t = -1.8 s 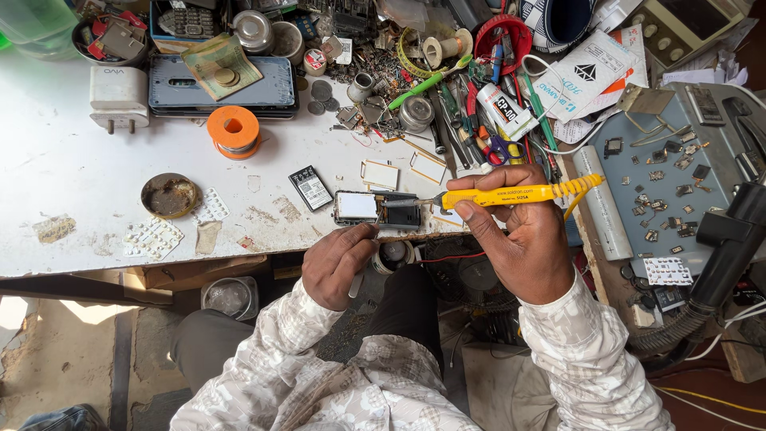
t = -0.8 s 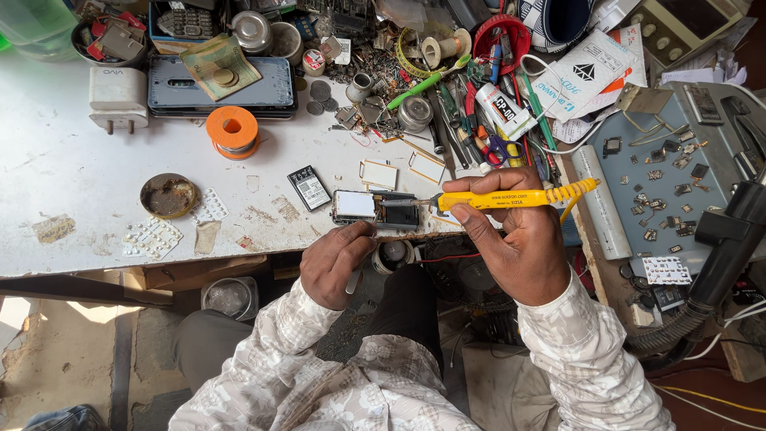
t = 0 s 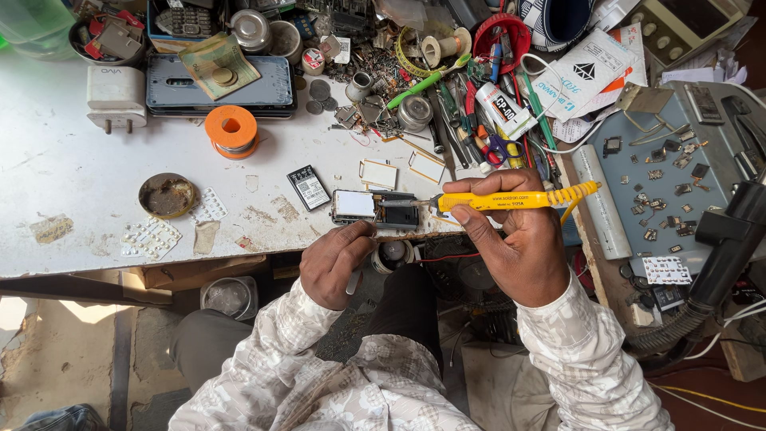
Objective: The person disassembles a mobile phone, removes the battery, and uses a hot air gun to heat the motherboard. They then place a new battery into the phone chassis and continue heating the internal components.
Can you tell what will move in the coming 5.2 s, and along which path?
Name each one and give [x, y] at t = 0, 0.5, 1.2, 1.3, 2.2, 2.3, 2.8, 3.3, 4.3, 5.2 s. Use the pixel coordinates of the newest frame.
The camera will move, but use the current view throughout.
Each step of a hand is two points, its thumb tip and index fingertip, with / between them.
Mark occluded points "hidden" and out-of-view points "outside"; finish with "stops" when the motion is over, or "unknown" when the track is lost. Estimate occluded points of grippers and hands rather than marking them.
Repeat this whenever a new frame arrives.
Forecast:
yellow soldering iron: [494, 200] [539, 218] [613, 247] [644, 274] [699, 359] [708, 356] [715, 367] [644, 334] [461, 279] [441, 284]
opened black phone chassis: [376, 210] [376, 210] [376, 210] [376, 210] [376, 210] [376, 210] [376, 210] [384, 211] [350, 171] [354, 171]
small white-backed phone display: [354, 204] [354, 204] [353, 200] [351, 199] [285, 139] stops
metal tweezers: [359, 263] [358, 263] [348, 257] [336, 246] [245, 137] [246, 142] [251, 165] [255, 183] stops
left hand: [372, 247]/[369, 237] [371, 247]/[368, 236] [354, 241]/[359, 229] [346, 231]/[351, 223] [257, 151]/[261, 138] [262, 165]/[264, 158] [266, 183]/[263, 159] [366, 230]/[381, 173] [354, 202]/[326, 149] [361, 201]/[341, 154]

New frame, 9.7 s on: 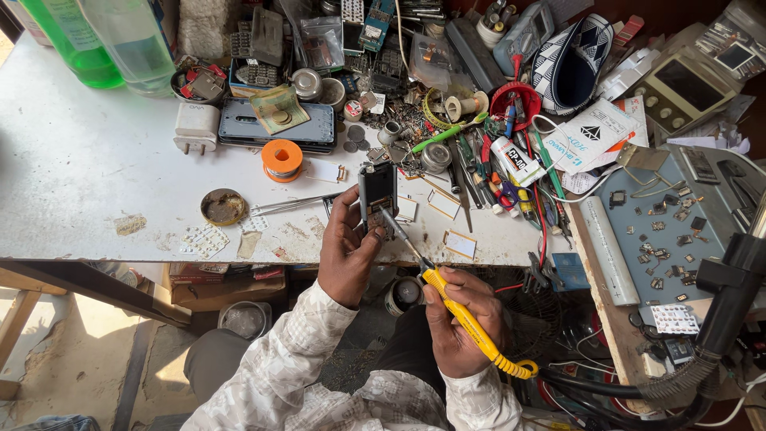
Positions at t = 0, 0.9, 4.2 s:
opened black phone chassis: [378, 200] [377, 200] [382, 243]
left hand: [381, 230]/[367, 187] [379, 232]/[367, 187] [368, 272]/[376, 198]
right hand: [428, 296]/[451, 289] [427, 295]/[452, 289] [638, 381]/[712, 375]

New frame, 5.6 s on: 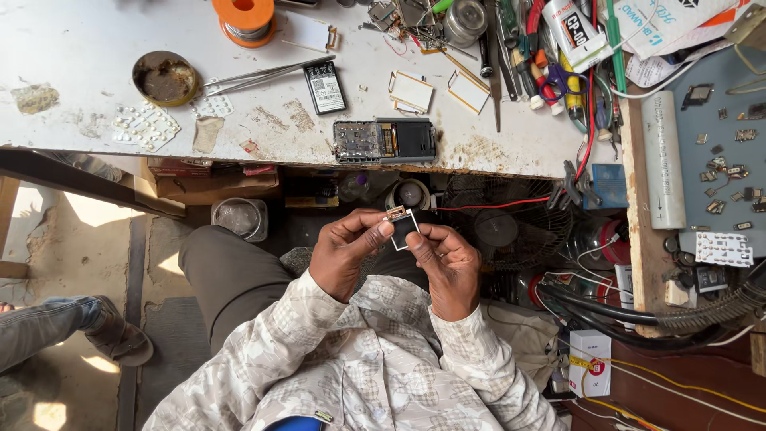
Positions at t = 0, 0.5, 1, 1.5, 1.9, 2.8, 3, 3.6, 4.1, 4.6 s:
opened black phone chassis: [384, 140] [384, 140] [384, 140] [384, 140] [384, 140] [361, 223] [363, 242] [360, 242] [357, 232] [363, 233]
small white-backed phone display: [403, 229] [394, 237] [428, 231] [480, 226] [459, 144] [419, 196] [371, 214] [354, 221] [380, 212] [379, 211]
left hand: [384, 228]/[393, 219] [380, 214]/[391, 217] [353, 175]/[351, 182] [359, 153]/[340, 150] [368, 155]/[335, 153] [373, 246]/[352, 188] [367, 268]/[352, 200] [343, 250]/[346, 198] [342, 249]/[340, 191] [343, 248]/[346, 185]
right hand: [415, 240]/[414, 231] [405, 246]/[405, 240] [442, 242]/[438, 229] [488, 248]/[498, 216] [470, 153]/[468, 137] [430, 195]/[433, 150] [373, 219]/[374, 187] [353, 221]/[355, 199] [385, 213]/[381, 193] [386, 208]/[370, 186]

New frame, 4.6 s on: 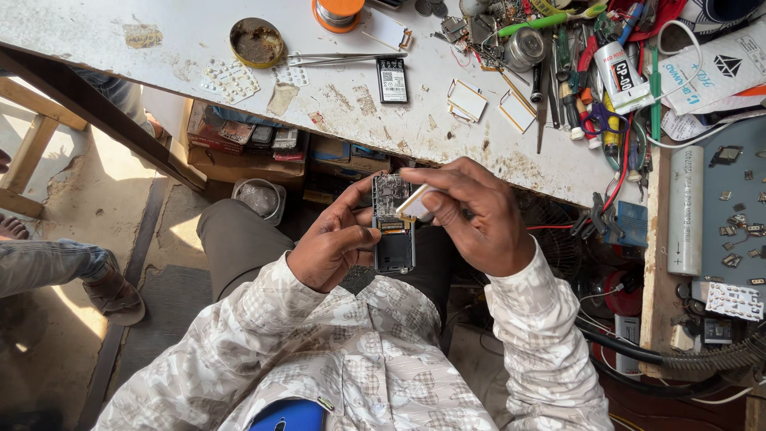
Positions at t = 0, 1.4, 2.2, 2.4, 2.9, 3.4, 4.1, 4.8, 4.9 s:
opened black phone chassis: [394, 224] [375, 218] [355, 206] [354, 206] [348, 196] [353, 189] [219, 104] [216, 66] [221, 65]
small white-backed phone display: [418, 202] [373, 195] [350, 182] [349, 181] [341, 170] [347, 163] [198, 73] [197, 33] [202, 32]
thin wooden stick: [517, 93] [517, 93] [517, 93] [514, 85] [519, 87] [559, 85] [327, 28] [278, 29] [278, 27]
left hand: [373, 234]/[385, 177] [371, 220]/[369, 171] [350, 210]/[330, 142] [349, 210]/[330, 140] [342, 198]/[324, 124] [346, 193]/[328, 121] [212, 110]/[150, 23] [207, 63]/outside [212, 65]/outside
right hand: [427, 200]/[414, 177] [465, 168]/[481, 147] [517, 99]/[523, 99] [523, 92]/[530, 92] [528, 106]/[535, 106] [553, 89]/[555, 73] [319, 42]/[322, 34] [276, 39]/[284, 32] [275, 41]/[281, 31]

